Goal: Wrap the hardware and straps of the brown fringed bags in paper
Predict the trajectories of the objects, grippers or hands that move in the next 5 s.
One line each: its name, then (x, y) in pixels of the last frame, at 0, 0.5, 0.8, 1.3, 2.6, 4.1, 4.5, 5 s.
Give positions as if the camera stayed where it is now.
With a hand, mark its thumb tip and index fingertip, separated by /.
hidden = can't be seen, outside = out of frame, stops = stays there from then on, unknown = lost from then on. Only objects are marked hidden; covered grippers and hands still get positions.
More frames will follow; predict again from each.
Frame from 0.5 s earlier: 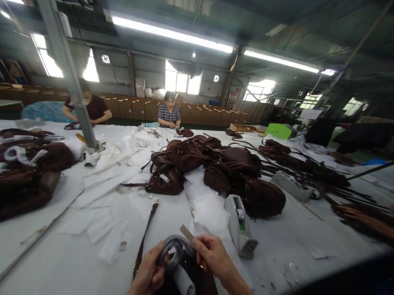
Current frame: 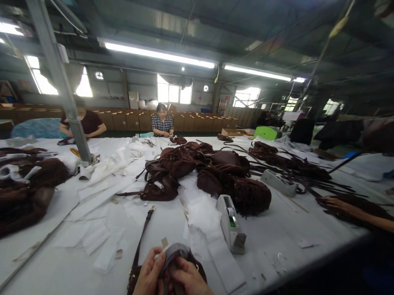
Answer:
coiled paper-wrapped strap: (175, 256) (181, 266) (181, 263) (182, 277) (182, 276) (183, 269) (195, 266) (194, 265)
narrow paper band with brown ends: (166, 244) (167, 249) (173, 257) (182, 262) (184, 267) (188, 258) stops
left hand: (165, 252)/(167, 253) (173, 259)/(173, 269) (174, 253)/(174, 260) (186, 268)/(187, 276) (185, 249)/(180, 267) (187, 255)/(188, 261) (190, 252)/(187, 269) unknown
right hand: (168, 262)/(166, 266) (173, 266)/(171, 275) (185, 294)/(180, 266) (185, 262)/(183, 268) (188, 278)/(183, 274) (195, 264)/(188, 265) (233, 229)/(231, 220) (241, 228)/(239, 234)

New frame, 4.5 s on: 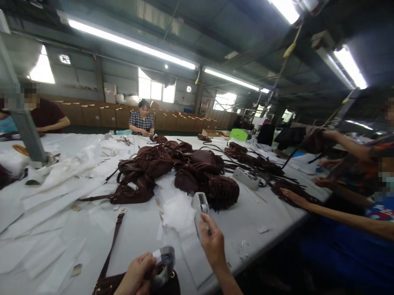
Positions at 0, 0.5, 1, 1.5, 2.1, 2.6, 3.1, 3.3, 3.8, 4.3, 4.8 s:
brown fringed bag with buckle strap: (139, 287) (139, 287) (139, 287) (139, 287) (139, 287) (139, 287) (139, 287) (139, 287) (139, 287) (139, 287) (97, 273)
coiled paper-wrapped strap: (163, 264) (161, 263) (160, 263) (160, 260) (161, 264) (162, 258) (161, 260) (160, 262) (161, 270) (158, 236) (153, 229)
narrow paper band with brown ends: (157, 256) (156, 255) (155, 255) (157, 256) (160, 261) (157, 253) (156, 254) (159, 258) (159, 239) (159, 226) hidden
piece of clear tape: hidden (208, 223) (213, 242) (173, 269) (161, 263) (159, 254) (158, 255) hidden hidden hidden hidden
right hand: (202, 222)/(201, 214) (210, 220)/(209, 226) (214, 238)/(211, 246) (178, 263)/(176, 275) (163, 260)/(162, 279) (161, 264)/(165, 257) (171, 262)/(166, 246) (166, 261)/(158, 249) (157, 257)/(153, 252) (161, 233)/(157, 212) (141, 228)/(139, 237)

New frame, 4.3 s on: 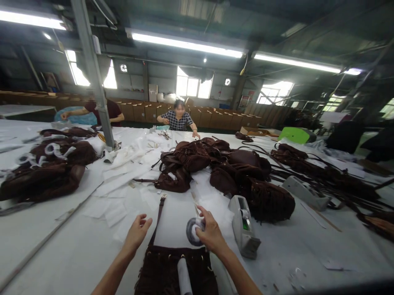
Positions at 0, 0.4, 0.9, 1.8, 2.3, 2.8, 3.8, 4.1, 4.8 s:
brown fringed bag with buckle strap: (172, 272) (168, 253) (162, 240) hidden hidden (153, 236) outside outside (213, 277)
coiled paper-wrapped strap: (196, 231) (191, 223) (186, 222) stops
translucent white paper sleeve: (140, 210) (140, 210) (140, 210) (128, 197) (143, 190) (151, 201) (182, 245) (182, 245) (215, 226)
left hand: (151, 217)/(147, 216) (164, 226)/(171, 222) (166, 224)/(170, 227) unknown
right hand: (201, 230)/(198, 208) (184, 219)/(181, 227) (177, 214)/(176, 210) (127, 202)/(128, 198) (145, 190)/(148, 197) unknown

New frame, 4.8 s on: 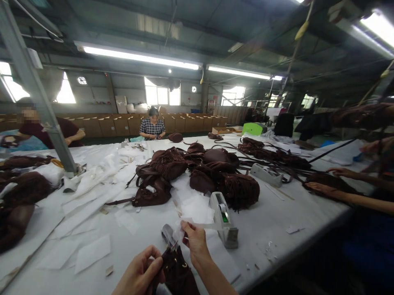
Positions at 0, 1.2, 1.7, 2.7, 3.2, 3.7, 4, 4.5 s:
brown fringed bag with buckle strap: (175, 277) (171, 277) (170, 277) (162, 265) (165, 263) (154, 268) (148, 269) (142, 273)
translucent white paper sleeve: (191, 227) (189, 223) (187, 226) (186, 214) (186, 220) (156, 207) (152, 207) (146, 207)
left hand: (163, 254)/(160, 265) (167, 253)/(172, 244) (169, 245)/(172, 255) (158, 236)/(160, 221) (156, 234)/(156, 244) (148, 222)/(150, 231) (146, 225)/(147, 230) (144, 233)/(148, 229)
right hand: (182, 221)/(182, 225) (179, 218)/(178, 225) (178, 221)/(178, 227) (169, 213)/(167, 225) (171, 209)/(170, 211) (158, 229)/(158, 229) (150, 229)/(146, 230) (148, 228)/(145, 229)

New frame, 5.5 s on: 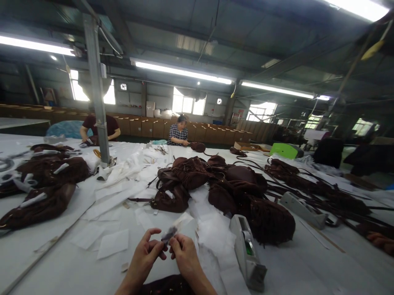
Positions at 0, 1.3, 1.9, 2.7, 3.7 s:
brown fringed bag with buckle strap: (166, 287) (158, 285) (162, 284) (158, 285) (159, 283)
translucent white paper sleeve: (176, 227) (170, 213) (175, 214) (165, 226) (164, 232)
left hand: (163, 239)/(161, 232) (162, 243)/(162, 240) (161, 246)/(164, 240) (156, 235)/(156, 239) (155, 237)/(155, 239)
right hand: (172, 236)/(170, 247) (164, 241)/(166, 238) (166, 238)/(166, 237) (169, 238)/(165, 239) (163, 241)/(158, 248)

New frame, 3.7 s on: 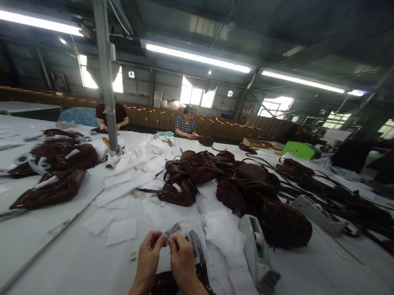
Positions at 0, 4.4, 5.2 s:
brown fringed bag with buckle strap: (169, 284) outside outside
translucent white paper sleeve: (175, 229) (188, 268) (184, 254)
right hand: (173, 239)/(168, 246) (202, 237)/(202, 249) (205, 249)/(196, 247)

